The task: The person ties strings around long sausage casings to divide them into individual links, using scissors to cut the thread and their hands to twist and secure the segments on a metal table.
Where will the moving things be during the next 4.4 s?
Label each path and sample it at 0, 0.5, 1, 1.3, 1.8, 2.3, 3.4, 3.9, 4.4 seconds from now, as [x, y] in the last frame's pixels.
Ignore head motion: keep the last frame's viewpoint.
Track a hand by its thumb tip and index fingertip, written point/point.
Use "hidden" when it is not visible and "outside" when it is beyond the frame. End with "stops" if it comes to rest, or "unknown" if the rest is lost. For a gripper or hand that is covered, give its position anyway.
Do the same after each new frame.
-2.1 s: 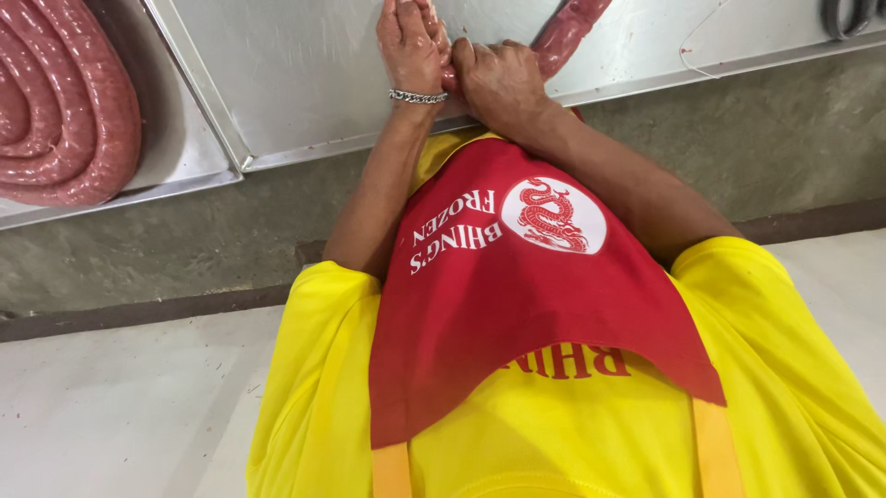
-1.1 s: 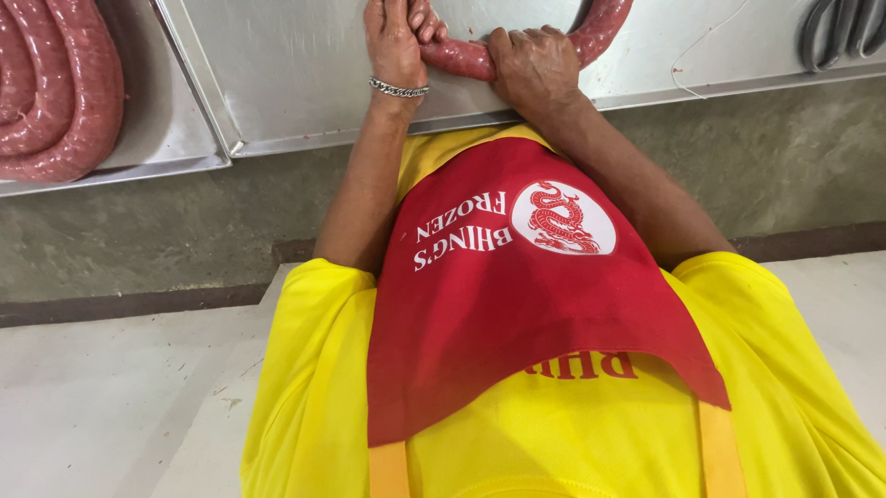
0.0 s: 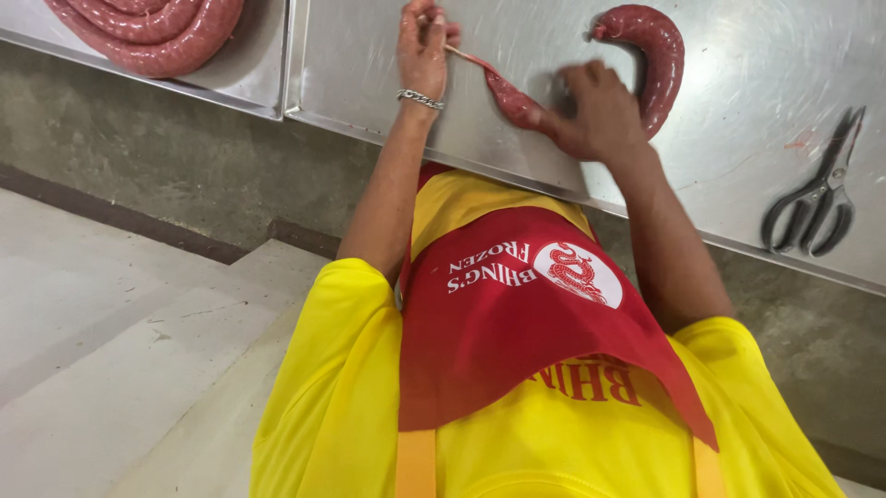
curved sausage length: [653, 104] [664, 198] stops
thin, partly filled sausage casing: hidden hidden hidden [538, 14] [540, 64] [525, 81] [507, 121] [503, 117] [511, 104]
left hand: [440, 19]/[438, 5] [433, 10]/[441, 6] [536, 4]/[561, 13] outside/[545, 10] [538, 96]/[560, 107] [526, 106]/[547, 104] unknown

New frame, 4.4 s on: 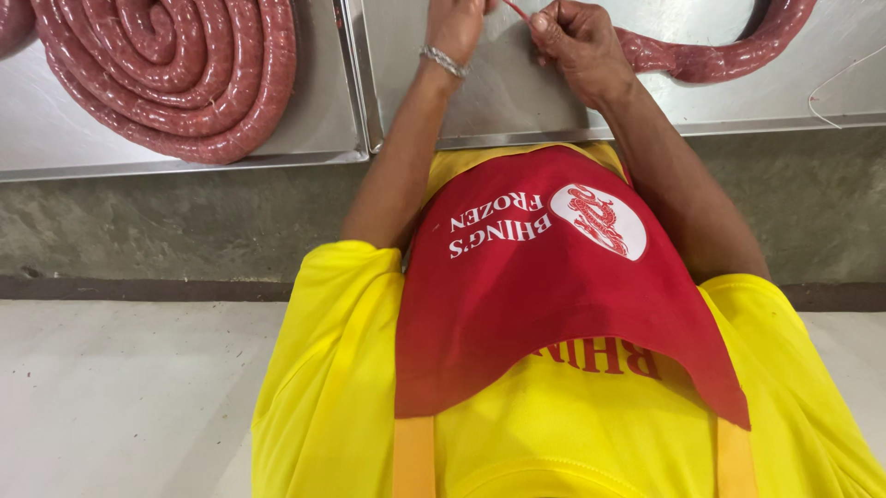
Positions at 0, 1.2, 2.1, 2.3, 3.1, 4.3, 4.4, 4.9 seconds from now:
curved sausage length: [737, 59] [737, 59] [737, 59] [737, 59] [737, 59] [764, 70] [760, 60] [673, 68]
thin, partly filled sausage casing: [515, 8] [503, 30] [515, 27] [508, 30] [519, 29] [544, 31] stops
left hand: outside [494, 30]/[500, 22] [496, 34]/[500, 14] [500, 39]/[495, 10] [505, 38]/[507, 14] [513, 54]/[526, 47] [512, 56]/[526, 49] [519, 56]/[523, 53]
right hand: [533, 22]/[538, 40] [512, 22]/[509, 41] [513, 40]/[517, 44] [529, 25]/[522, 36] [537, 22]/[532, 34] [631, 91]/[654, 37] [634, 88]/[649, 43] [644, 80]/[631, 74]

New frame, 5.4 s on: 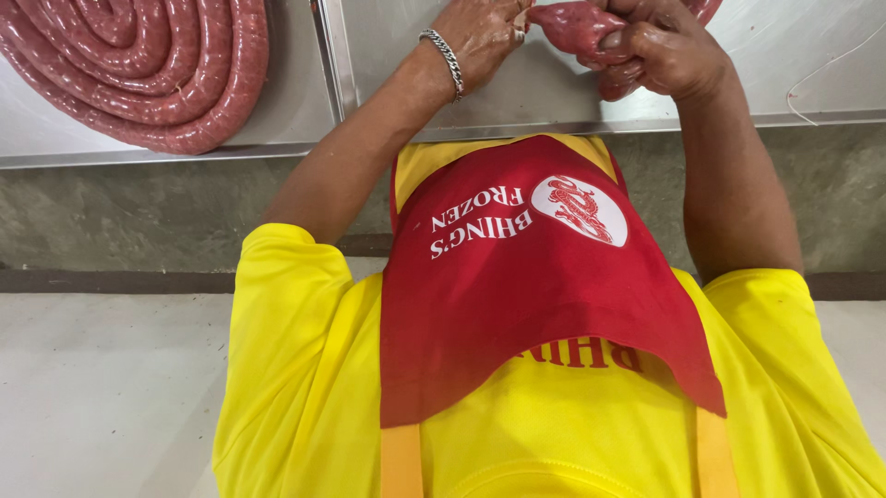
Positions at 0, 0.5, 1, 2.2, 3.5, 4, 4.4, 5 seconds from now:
curved sausage length: [630, 35] [613, 40] [599, 39] [665, 66] [643, 51] [634, 41] [632, 46] [630, 49]
left hand: [520, 28]/[519, 26] [516, 35]/[514, 33] [517, 39]/[517, 41] [506, 39]/[506, 40] outside outside outside outside/[491, 7]
right hand: [617, 50]/[593, 37] [610, 43]/[615, 53] [609, 42]/[609, 53] [535, 72]/[536, 21] [514, 54]/[516, 1] [486, 51]/[519, 4] [483, 56]/[523, 25] [492, 47]/[523, 36]

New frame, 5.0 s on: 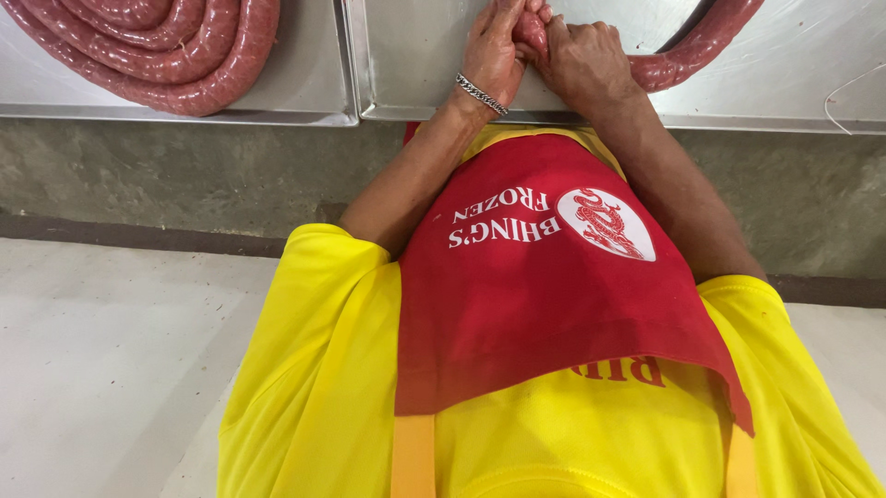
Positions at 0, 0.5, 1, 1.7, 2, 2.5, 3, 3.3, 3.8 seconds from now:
left hand: outside/[529, 12] outside/[523, 29] outside/[511, 11] outside/[513, 19] outside/[503, 24] [494, 3]/[514, 8] outside outside outside
right hand: [524, 51]/[557, 41] [522, 44]/[541, 47] [519, 22]/[524, 25] [511, 39]/[528, 50] [516, 40]/[528, 53] unknown

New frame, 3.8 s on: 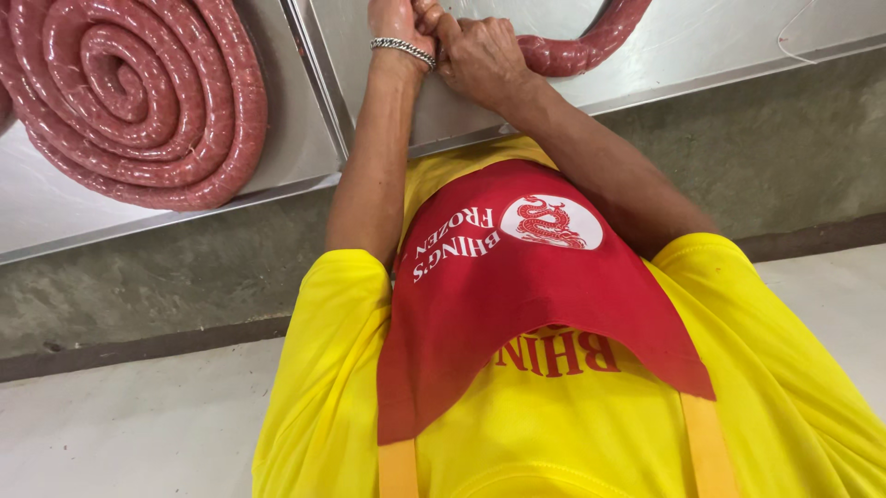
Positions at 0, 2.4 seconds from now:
curved sausage length: [581, 54] [456, 65]
left hand: outside/[402, 1] outside

